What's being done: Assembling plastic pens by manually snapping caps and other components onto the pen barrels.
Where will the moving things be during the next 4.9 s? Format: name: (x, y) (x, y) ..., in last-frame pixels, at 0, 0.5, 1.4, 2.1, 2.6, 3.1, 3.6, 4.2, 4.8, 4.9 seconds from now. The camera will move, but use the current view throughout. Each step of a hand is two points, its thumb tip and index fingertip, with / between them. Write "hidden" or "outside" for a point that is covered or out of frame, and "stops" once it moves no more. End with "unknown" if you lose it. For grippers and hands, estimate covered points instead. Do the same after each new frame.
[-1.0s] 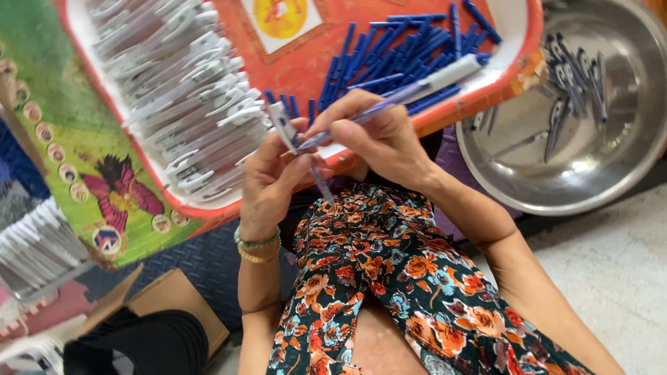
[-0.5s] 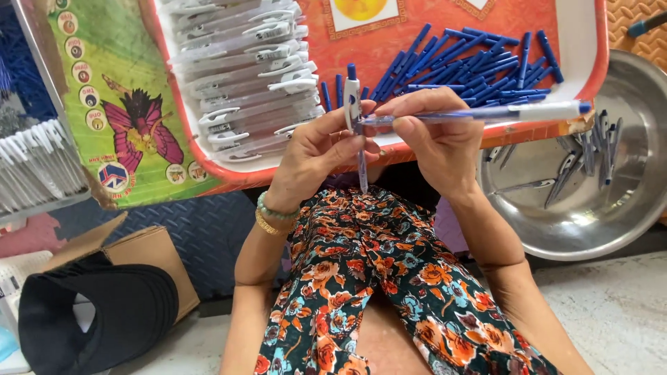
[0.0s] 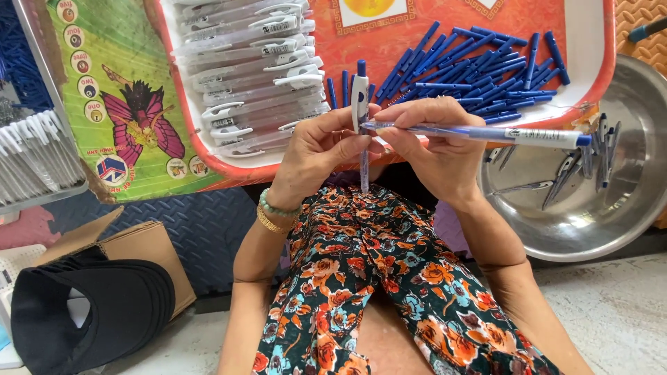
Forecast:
clear pen barrel with white clip: (363, 131) (363, 131) (365, 132) (363, 154) (363, 170) (358, 178) (345, 154) (326, 141) (305, 128) (307, 128)
white and clear pen with blue button: (479, 132) (479, 142) (425, 202) (427, 53) (433, 52) (443, 56) (455, 51) (452, 61) (442, 81) (442, 80)
blue plastic plunger tube: (362, 69) (358, 69) (366, 67) (382, 91) (393, 109) (396, 108) (398, 107) (397, 107) (395, 112) (395, 113)
left hand: (370, 140)/(376, 103) (370, 140)/(376, 108) (374, 141)/(375, 108) (364, 163)/(380, 117) (365, 180)/(380, 115) (358, 187)/(375, 124) (350, 161)/(368, 122) (339, 145)/(347, 124) (328, 137)/(333, 110) (327, 136)/(333, 111)
right hand: (379, 126)/(398, 119) (376, 125)/(396, 123) (373, 145)/(379, 153) (385, 88)/(375, 97) (397, 86)/(386, 85) (406, 92)/(398, 97) (415, 79)/(412, 89) (412, 92)/(412, 90) (402, 110)/(410, 98) (401, 116)/(409, 92)

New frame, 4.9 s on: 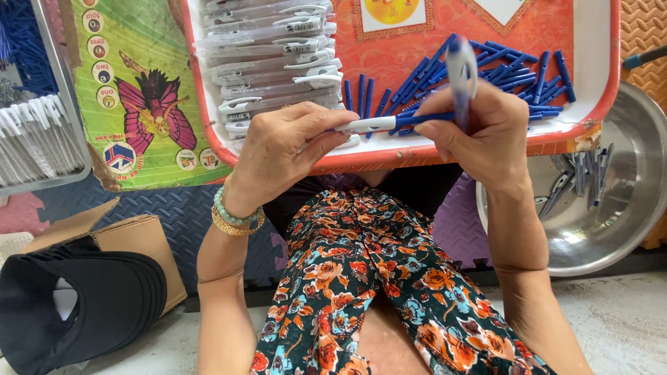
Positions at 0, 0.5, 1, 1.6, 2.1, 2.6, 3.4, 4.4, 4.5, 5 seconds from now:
clear pen barrel with white clip: (327, 129) (326, 122) (331, 112) (318, 93) (294, 76) (287, 69) (286, 63) (257, 73) (261, 73) (283, 76)
white and clear pen with blue button: (461, 92) (462, 100) (454, 93) (458, 84) (451, 90) (447, 95) (443, 109) (443, 114) (446, 105) (442, 96)
blue plastic plunger tube: (414, 120) (413, 120) (410, 120) (417, 115) (405, 120) (401, 120) (400, 120) (403, 133) (401, 139) (401, 139)
thin blue ink refill: hidden hidden hidden hidden (308, 81) (303, 76) (306, 73) (351, 103) (355, 105) (375, 104)
left hand: (347, 138)/(354, 114) (347, 131)/(351, 109) (349, 109)/(347, 101) (346, 86)/(342, 66) (347, 97)/(358, 66) (334, 88)/(344, 63) (324, 80)/(337, 47) (293, 82)/(298, 52) (297, 84)/(304, 52) (314, 85)/(323, 60)
right hand: (418, 124)/(428, 101) (423, 118)/(426, 113) (423, 112)/(417, 117) (423, 112)/(414, 120) (420, 113)/(410, 130) (415, 120)/(407, 125) (416, 127)/(416, 125) (419, 132)/(430, 116) (414, 127)/(430, 103) (414, 112)/(413, 122)

